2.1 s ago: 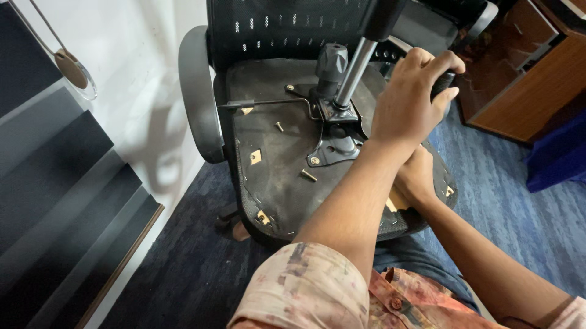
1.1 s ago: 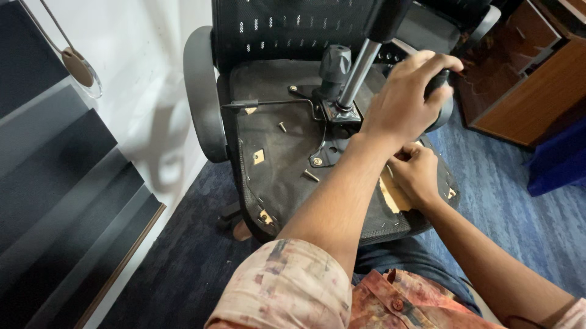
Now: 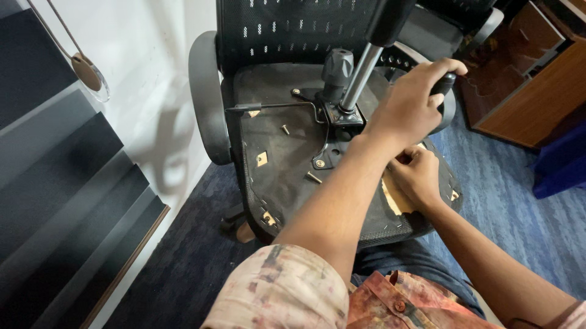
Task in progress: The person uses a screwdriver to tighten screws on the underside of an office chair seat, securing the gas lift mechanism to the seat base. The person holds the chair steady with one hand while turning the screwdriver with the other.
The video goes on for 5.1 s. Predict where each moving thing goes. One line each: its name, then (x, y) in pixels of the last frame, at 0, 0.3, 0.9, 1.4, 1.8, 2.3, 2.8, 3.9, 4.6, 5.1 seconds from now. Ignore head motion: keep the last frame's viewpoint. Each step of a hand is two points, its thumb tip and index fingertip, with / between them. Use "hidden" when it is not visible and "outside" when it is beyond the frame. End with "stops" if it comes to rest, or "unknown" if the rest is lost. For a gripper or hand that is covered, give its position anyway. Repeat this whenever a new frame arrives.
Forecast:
black-handled screwdriver: (440, 89) (435, 91) (429, 90) (444, 93) (452, 90) (439, 91) (443, 87) (439, 92) (435, 85) (439, 85)
left hand: (442, 92)/(465, 64) (450, 92)/(460, 67) (442, 93)/(453, 62) (453, 99)/(468, 66) (460, 94)/(476, 64) (457, 93)/(463, 69) (450, 92)/(471, 57) (452, 100)/(466, 67) (450, 88)/(457, 65) (453, 88)/(458, 63)

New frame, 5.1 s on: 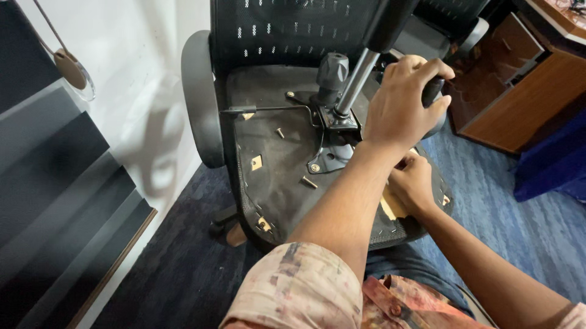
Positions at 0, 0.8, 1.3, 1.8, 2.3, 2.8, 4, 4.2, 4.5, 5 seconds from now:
left hand: (443, 97)/(447, 74) (452, 104)/(467, 84) (441, 104)/(452, 83) (446, 106)/(450, 86) (434, 101)/(443, 79) (440, 100)/(460, 72) (434, 102)/(450, 81) (446, 104)/(444, 83) (445, 100)/(450, 81) (444, 106)/(441, 84)
right hand: (381, 164)/(386, 165) (381, 163)/(388, 166) (381, 164)/(386, 163) (381, 163)/(385, 164) (378, 162)/(384, 166) (390, 159)/(389, 151) (411, 150)/(406, 148) (415, 158)/(409, 144) (415, 166)/(402, 163) (416, 154)/(422, 146)

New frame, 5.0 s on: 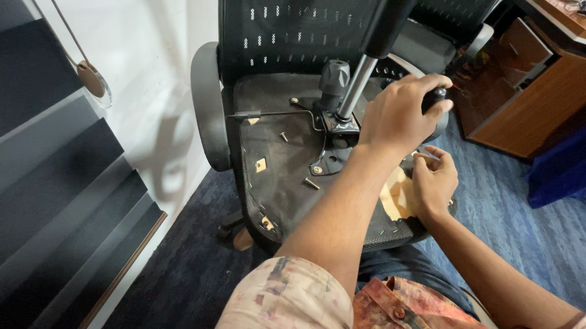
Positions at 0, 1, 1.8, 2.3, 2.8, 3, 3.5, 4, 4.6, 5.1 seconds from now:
black-handled screwdriver: (430, 101) (430, 105) (431, 124) (424, 124) (419, 125) (421, 123) (419, 119) (419, 117) (420, 125) (414, 125)
left hand: (447, 108)/(444, 87) (450, 109)/(443, 84) (391, 167)/(391, 161) (380, 163)/(384, 165) (381, 161)/(384, 163) (383, 162)/(385, 163) (387, 163)/(387, 162) (391, 163)/(386, 160) (384, 163)/(387, 164) (383, 161)/(385, 161)
right hand: (421, 157)/(428, 148) (438, 153)/(444, 140) (458, 86)/(464, 91) (446, 95)/(457, 90) (431, 93)/(447, 99) (438, 90)/(450, 89) (438, 96)/(444, 82) (441, 92)/(440, 80) (429, 93)/(448, 95) (422, 98)/(436, 94)

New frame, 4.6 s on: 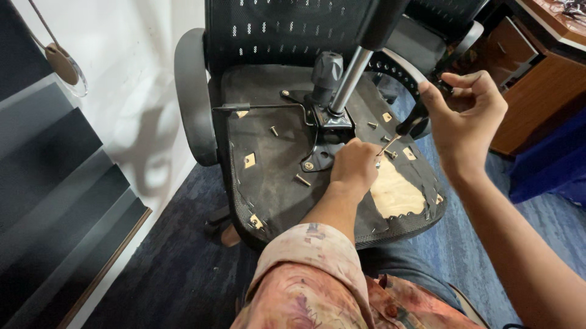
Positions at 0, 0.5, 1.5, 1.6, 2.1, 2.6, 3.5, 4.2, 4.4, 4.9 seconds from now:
left hand: (375, 156)/(378, 157) (375, 154)/(377, 154) (378, 157)/(375, 158) (378, 157)/(375, 156) (373, 155)/(377, 155) (376, 155)/(373, 154) (386, 149)/(379, 153) (385, 148)/(381, 151) (383, 152)/(379, 152) (381, 153)/(377, 154)
right hand: (424, 85)/(443, 87) (416, 89)/(431, 86) (429, 81)/(434, 78) (442, 77)/(441, 73) (424, 79)/(440, 71) (424, 80)/(428, 68) (428, 85)/(430, 71) (427, 80)/(431, 68) (427, 80)/(433, 68) (414, 83)/(433, 80)

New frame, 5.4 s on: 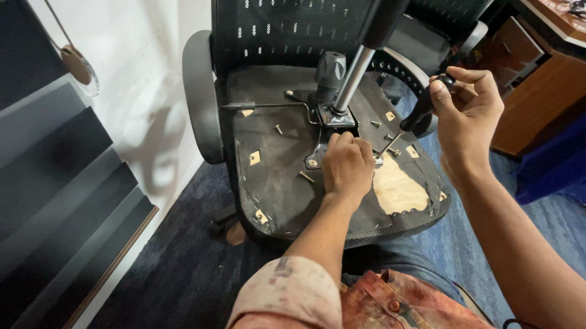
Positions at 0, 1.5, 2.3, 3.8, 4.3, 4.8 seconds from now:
black-handled screwdriver: (417, 112) (332, 112) (326, 114) (330, 124) (330, 119) (326, 118)
left hand: (364, 135)/(360, 152) (313, 156)/(312, 150) (312, 164)/(307, 159) (311, 164)/(314, 158) stops
right hand: (436, 83)/(450, 74) (351, 82)/(348, 67) (343, 78)/(340, 73) (334, 90)/(357, 89) (337, 85)/(356, 81) (338, 86)/(356, 75)

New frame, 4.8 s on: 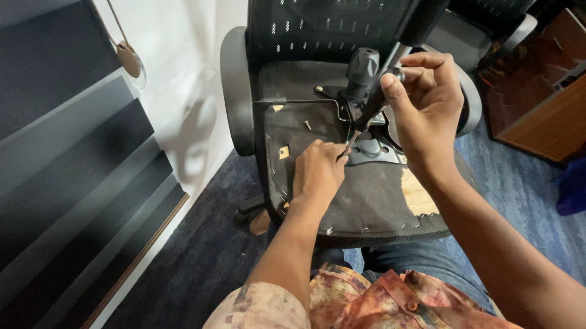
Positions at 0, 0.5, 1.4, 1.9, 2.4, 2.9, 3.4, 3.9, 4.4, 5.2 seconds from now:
right hand: (386, 78)/(404, 68) (395, 85)/(400, 80) (378, 82)/(399, 76) (387, 86)/(399, 76) (387, 84)/(402, 73) (403, 83)/(410, 69) (393, 87)/(400, 72) (383, 89)/(404, 77) (380, 86)/(403, 75) (384, 83)/(397, 73)

